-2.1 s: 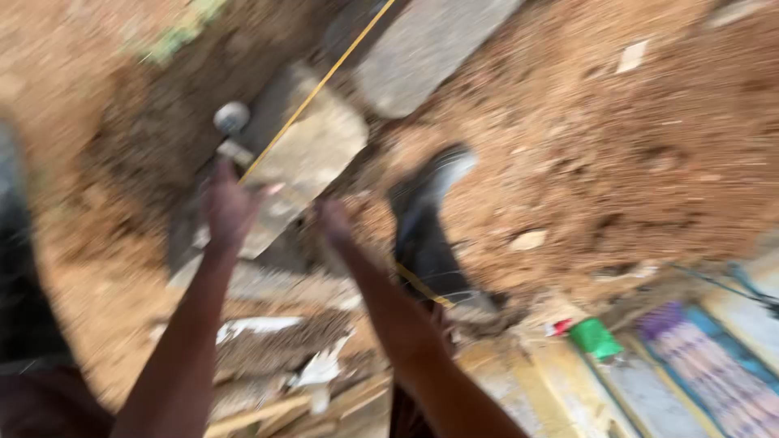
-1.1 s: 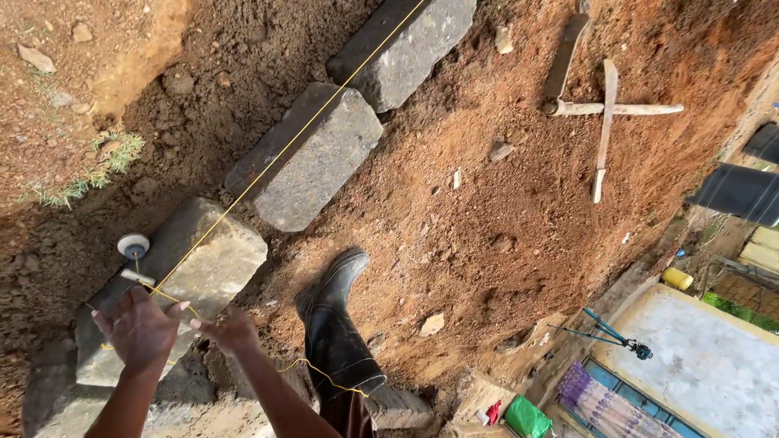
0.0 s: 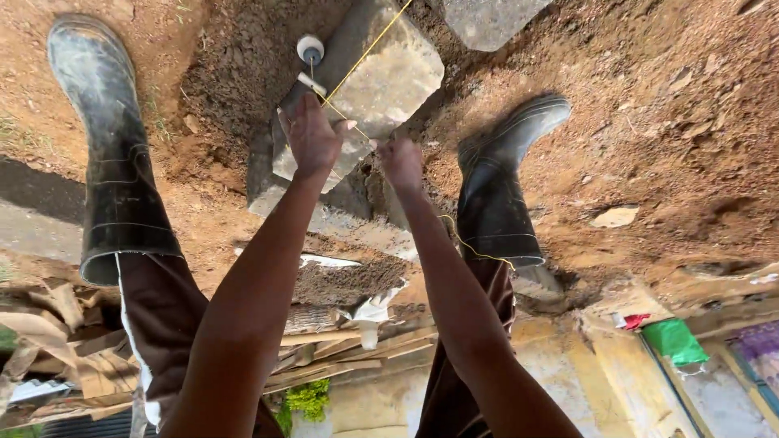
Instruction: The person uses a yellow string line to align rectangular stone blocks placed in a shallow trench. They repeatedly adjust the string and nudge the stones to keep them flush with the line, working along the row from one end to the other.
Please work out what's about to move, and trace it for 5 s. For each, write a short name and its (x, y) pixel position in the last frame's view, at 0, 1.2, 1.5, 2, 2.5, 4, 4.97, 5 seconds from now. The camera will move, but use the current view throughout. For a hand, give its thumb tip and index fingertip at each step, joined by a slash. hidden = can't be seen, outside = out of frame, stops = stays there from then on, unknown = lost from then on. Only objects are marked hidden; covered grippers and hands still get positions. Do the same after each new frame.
white plumb bob with yellow cord and spacer: (310, 50) (315, 50) (316, 55) (317, 60) (318, 86) (315, 79) (316, 62) (317, 62)
left hand: (348, 123)/(313, 96) (278, 136)/(273, 139) (284, 103)/(271, 99) (322, 80)/(313, 67) (315, 87)/(306, 73) (321, 88)/(304, 72) (281, 81)/(268, 63) (278, 82)/(263, 64)

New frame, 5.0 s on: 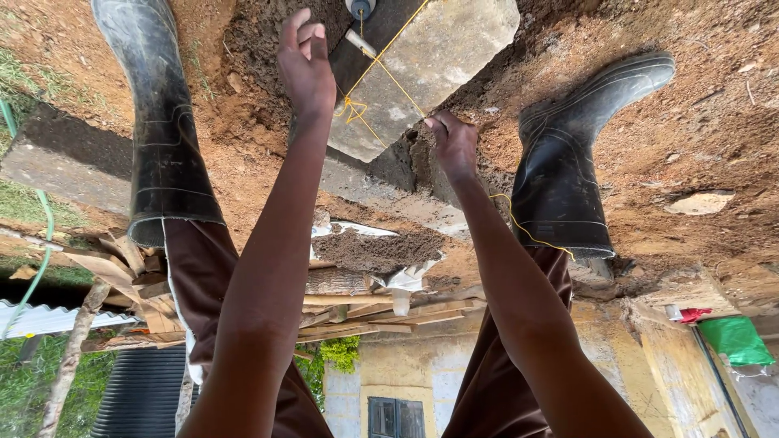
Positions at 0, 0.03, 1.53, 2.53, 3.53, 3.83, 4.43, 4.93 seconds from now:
white plumb bob with yellow cord and spacer: (360, 7) (361, 7) (362, 16) (360, 33) (362, 39) (360, 10) (354, 1) (356, 3)
left hand: (320, 30)/(306, 8) (317, 31)/(301, 9) (278, 48)/(260, 33) (347, 50)/(328, 35) (401, 63)/(342, 18) stops
right hand: (432, 119)/(430, 118) (431, 119)/(431, 119) (430, 120)/(432, 117) (430, 118)/(430, 117) (429, 119)/(428, 117) (436, 127)/(430, 126) (432, 109)/(441, 94) (456, 84)/(472, 84)

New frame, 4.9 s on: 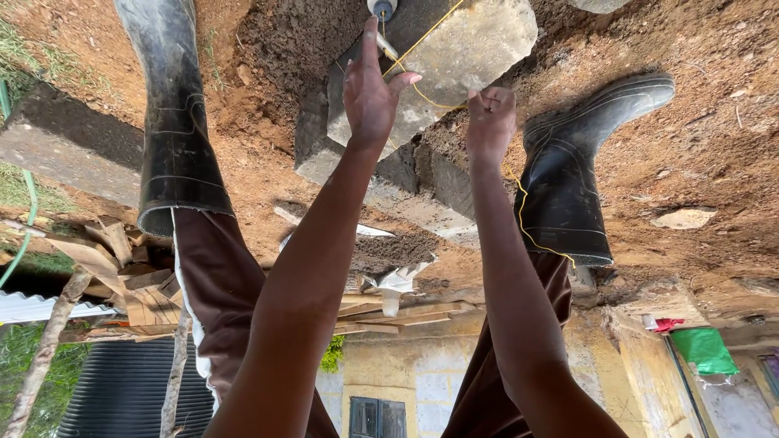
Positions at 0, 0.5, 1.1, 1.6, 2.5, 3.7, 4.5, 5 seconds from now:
white plumb bob with yellow cord and spacer: (382, 7) (386, 9) (382, 9) (381, 15) (385, 44) (386, 7) (331, 30) (349, 29)
left hand: (419, 70)/(365, 18) (422, 68)/(368, 16) (417, 71)/(367, 17) (418, 69)/(365, 20) (416, 66)/(361, 23) (425, 63)/(374, 10) (364, 67)/(361, 19) (398, 72)/(397, 16)
right hand: (471, 93)/(487, 94) (453, 111)/(463, 104) (455, 86)/(471, 108) (455, 83)/(474, 112) (441, 108)/(432, 109) (441, 109)/(445, 106) (403, 96)/(405, 85) (394, 101)/(399, 83)

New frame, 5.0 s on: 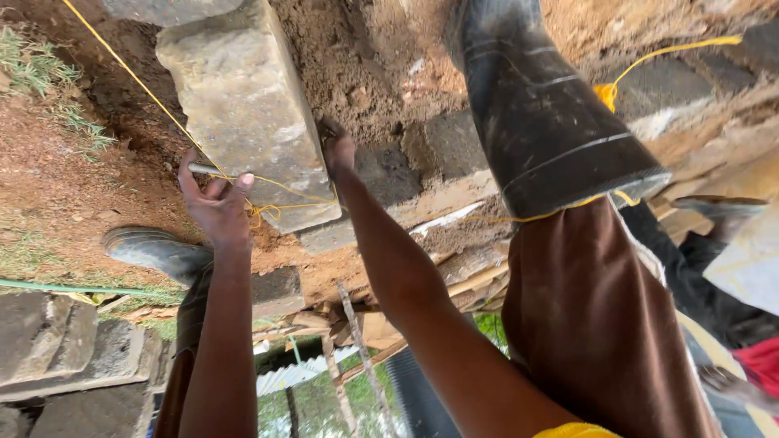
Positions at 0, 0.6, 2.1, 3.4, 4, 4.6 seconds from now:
white plumb bob with yellow cord and spacer: (204, 169) (203, 170) (163, 157) (152, 174) (149, 169) (164, 159)
left hand: (248, 171)/(190, 148) (248, 175)/(194, 153) (242, 186)/(180, 169) (220, 194)/(176, 187) (216, 194)/(161, 193) (233, 181)/(171, 180)
right hand: (331, 138)/(323, 118) (325, 137)/(315, 125) (337, 299)/(343, 284) (307, 243)/(320, 240) (344, 224)/(348, 223) (359, 217)/(359, 215)

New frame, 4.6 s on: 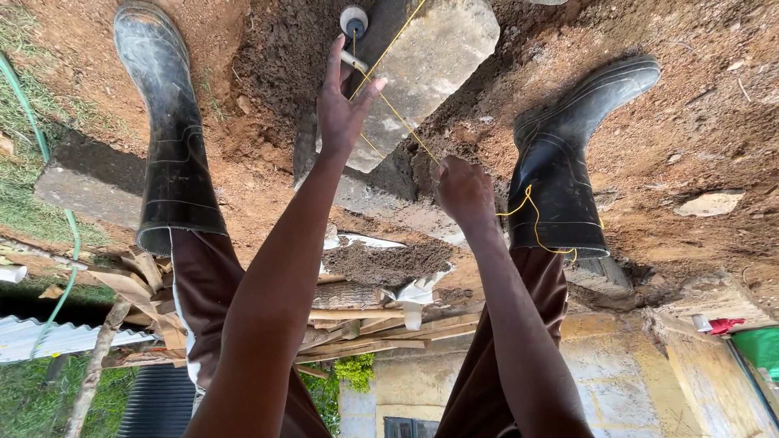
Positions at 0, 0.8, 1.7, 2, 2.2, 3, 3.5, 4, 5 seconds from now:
left hand: (383, 80)/(336, 36) (358, 63)/(343, 37) (322, 33)/(323, 33) (318, 34)/(322, 32) (320, 34)/(322, 31) (343, 38)/(338, 40) (335, 39)/(332, 42) (343, 42)/(340, 46) (342, 41)/(341, 45)
right hand: (445, 172)/(438, 172) (442, 174)/(438, 170) (443, 176)/(443, 172) (445, 176)/(442, 173) (445, 177)/(442, 174) (450, 183)/(450, 179) (457, 180)/(449, 185) (458, 184)/(454, 183) (458, 185)/(450, 190)

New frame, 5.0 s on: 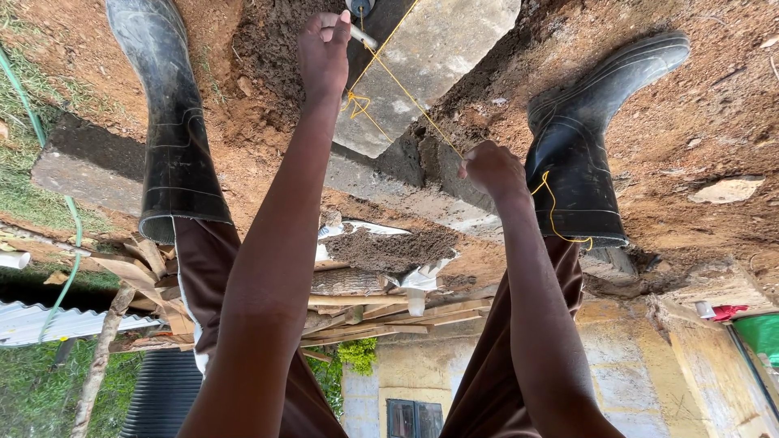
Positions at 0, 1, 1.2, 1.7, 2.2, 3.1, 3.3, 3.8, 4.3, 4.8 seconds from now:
white plumb bob with yellow cord and spacer: (360, 5) (362, 7) (362, 8) (335, 1) hidden hidden hidden hidden hidden hidden
left hand: (347, 15)/(346, 19) (351, 15)/(349, 22) (360, 19)/(361, 29) (337, 18)/outside unknown
right hand: (469, 171)/(460, 176) (468, 171)/(461, 176) (468, 170)/(460, 175) (462, 143)/(454, 151) (446, 90)/(442, 97) (388, 75)/(388, 62) (393, 97)/(396, 97) (342, 122)/(357, 101) (420, 104)/(430, 99) (334, 113)/(343, 124)

